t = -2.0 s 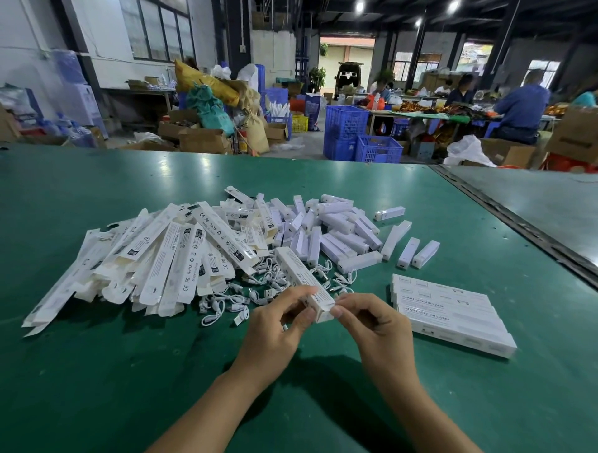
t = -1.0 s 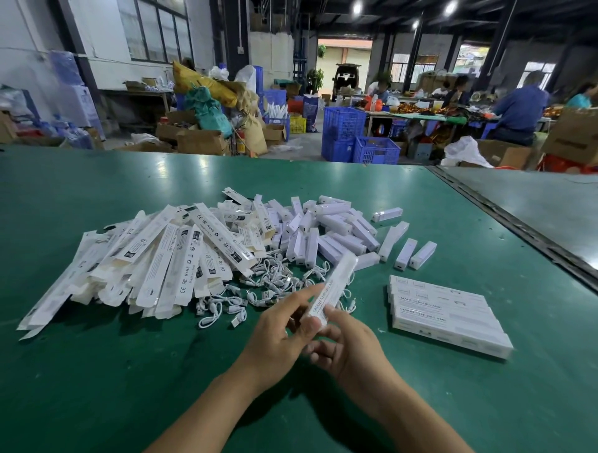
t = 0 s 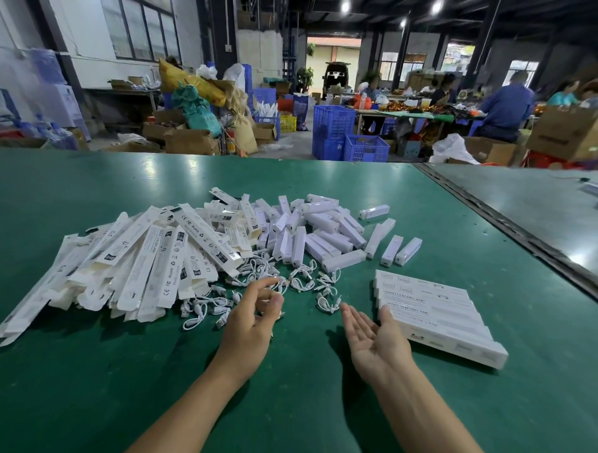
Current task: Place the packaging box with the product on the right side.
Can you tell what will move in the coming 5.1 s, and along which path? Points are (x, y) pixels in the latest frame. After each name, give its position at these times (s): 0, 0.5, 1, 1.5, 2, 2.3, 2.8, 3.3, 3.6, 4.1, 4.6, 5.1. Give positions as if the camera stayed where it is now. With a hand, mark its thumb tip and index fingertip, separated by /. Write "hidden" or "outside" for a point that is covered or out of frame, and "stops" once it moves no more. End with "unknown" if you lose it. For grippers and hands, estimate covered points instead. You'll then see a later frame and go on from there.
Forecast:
white packaging box: (175, 265) (175, 265) (175, 265) (177, 261) (189, 257) (227, 259) (280, 269) (262, 290) (251, 299) (251, 313) (296, 272) (291, 274)
left hand: (279, 297)/(283, 280) (207, 284)/(193, 271) (205, 297)/(176, 279) (199, 297)/(185, 280) (176, 288)/(169, 276) (239, 291)/(225, 278) (291, 312)/(288, 300) (271, 294)/(270, 280) (253, 282)/(261, 264) (253, 284)/(271, 281) (288, 300)/(259, 258) (312, 330)/(301, 280)
right hand: (378, 301)/(353, 309) (402, 323)/(369, 320) (385, 316)/(366, 321) (387, 317)/(386, 319) (381, 319)/(383, 315) (344, 305)/(351, 301) (292, 315)/(300, 295) (295, 332)/(291, 306) (284, 339)/(279, 320) (272, 343)/(270, 343) (297, 315)/(304, 292) (312, 300)/(301, 303)

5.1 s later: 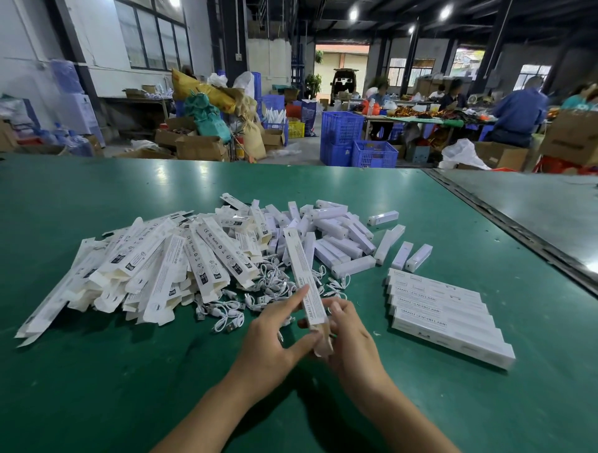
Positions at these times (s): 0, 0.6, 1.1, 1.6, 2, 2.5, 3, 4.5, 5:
white packaging box: (305, 280) (301, 276) (296, 279) (295, 278) (293, 277) (299, 277) (301, 278) (267, 281) (253, 283)
left hand: (322, 336)/(311, 286) (314, 320)/(309, 282) (307, 313)/(305, 285) (298, 309)/(305, 286) (300, 308)/(307, 284) (305, 311)/(313, 293) (307, 319)/(318, 304) (310, 309)/(306, 311) (272, 284)/(279, 292)
right hand: (322, 306)/(312, 309) (315, 320)/(324, 317) (308, 332)/(306, 317) (319, 320)/(316, 316) (317, 320)/(313, 318) (316, 324)/(319, 310) (312, 327)/(312, 322) (301, 316)/(289, 308) (354, 277)/(332, 260)

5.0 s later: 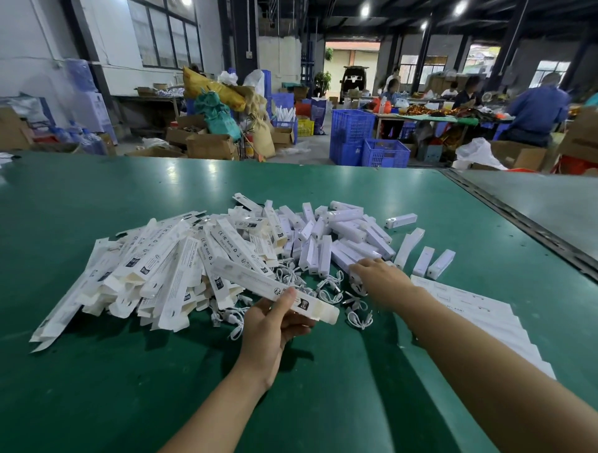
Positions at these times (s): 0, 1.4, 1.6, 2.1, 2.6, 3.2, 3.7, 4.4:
white packaging box: (273, 290) (252, 293) (258, 292) (252, 292) (254, 293) (272, 298) (281, 299) (267, 298)
coiled white USB cable: (359, 317) (359, 317) (359, 317) (359, 317) (359, 317) (359, 317) (359, 317) (352, 339)
left hand: (294, 292)/(299, 299) (287, 288)/(284, 293) (291, 292)/(290, 296) (284, 290)/(283, 293) (289, 293)/(287, 299) (311, 303)/(307, 304) (315, 307)/(314, 314) (295, 296)/(292, 308)
right hand: (375, 283)/(351, 264) (366, 306)/(367, 303) (376, 301)/(384, 297) (364, 308)/(374, 305) (361, 310)/(364, 302) (328, 336)/(323, 326) (340, 360)/(321, 340) (341, 344)/(343, 328)

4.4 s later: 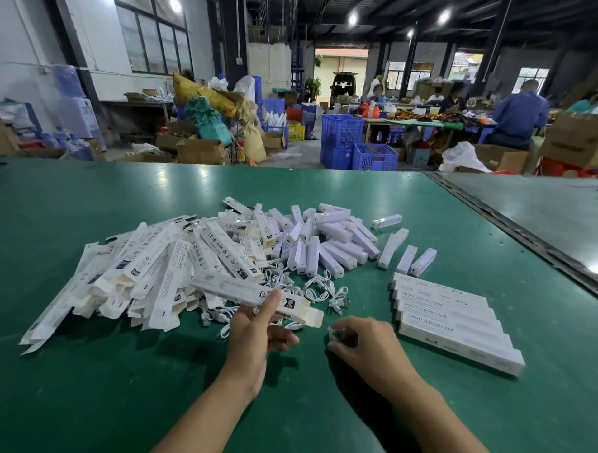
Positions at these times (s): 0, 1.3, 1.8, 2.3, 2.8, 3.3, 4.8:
white packaging box: (254, 296) (256, 296) (263, 296) (276, 299) (298, 298) stops
coiled white USB cable: (336, 334) (322, 317) (319, 323) hidden hidden hidden hidden
left hand: (280, 293)/(278, 305) (285, 296)/(283, 300) (295, 302)/(290, 307) (305, 309)/(300, 313) (315, 318)/(275, 269) (316, 325)/(310, 291) (308, 318)/(311, 294)
right hand: (326, 339)/(328, 324) (318, 328)/(328, 310) (319, 331)/(322, 312) (318, 331)/(322, 323) (321, 323)/(336, 340) (323, 322)/(328, 324) (325, 324)/(322, 319)

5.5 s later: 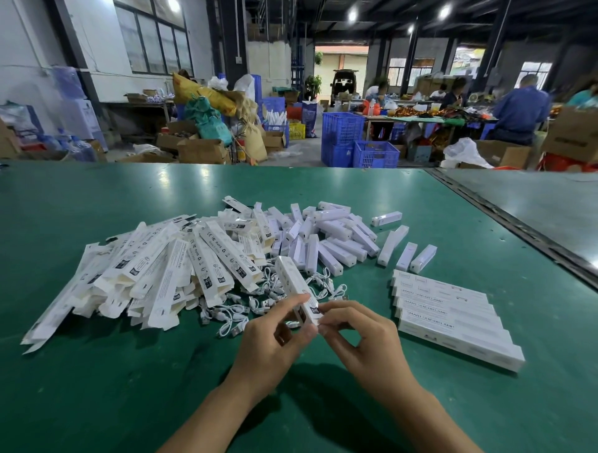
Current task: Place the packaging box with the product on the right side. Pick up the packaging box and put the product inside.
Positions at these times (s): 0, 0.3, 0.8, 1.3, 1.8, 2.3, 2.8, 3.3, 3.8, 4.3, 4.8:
white packaging box: (298, 290) (300, 290) (353, 292) (449, 343) (456, 351) (468, 361) (471, 350) (467, 344) stops
row of closed white boxes: (449, 306) (449, 306) (449, 306) (449, 306) (449, 306) (449, 306) (446, 298) stops
left hand: (316, 327)/(312, 294) (315, 326)/(315, 297) (310, 315)/(319, 292) (303, 318)/(301, 288) (305, 318)/(295, 285) (303, 320)/(298, 292) (305, 322)/(297, 294) (305, 322)/(300, 297) (290, 313)/(285, 294) (241, 302)/(226, 279) (242, 299)/(232, 280)
right hand: (321, 327)/(321, 325) (316, 330)/(323, 319) (318, 314)/(305, 313) (393, 308)/(380, 318) (408, 311)/(365, 325) (385, 320)/(406, 301) (401, 313)/(414, 303) (392, 314)/(410, 294) (406, 316)/(415, 293) (368, 326)/(368, 312) (356, 335)/(355, 325)

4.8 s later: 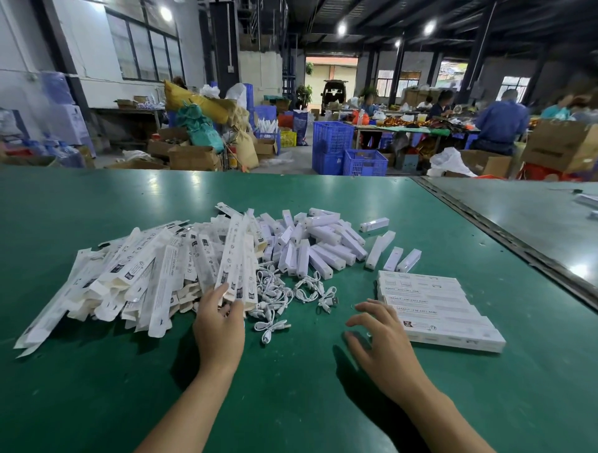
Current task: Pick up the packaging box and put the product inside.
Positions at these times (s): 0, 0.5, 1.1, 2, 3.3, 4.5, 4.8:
white packaging box: (233, 256) (326, 272) (341, 284) (289, 328) (304, 294) (308, 292) (300, 290)
left hand: (237, 301)/(226, 283) (308, 329)/(310, 302) (316, 336)/(322, 334) (292, 303)/(291, 299) (343, 354)/(323, 299) (321, 323)/(320, 302) (322, 327)/(321, 302)
right hand: (345, 334)/(344, 325) (347, 316)/(342, 291) (339, 317)/(329, 307) (305, 352)/(297, 349) (331, 324)/(335, 323) (333, 342)/(325, 333) (325, 352)/(318, 335)

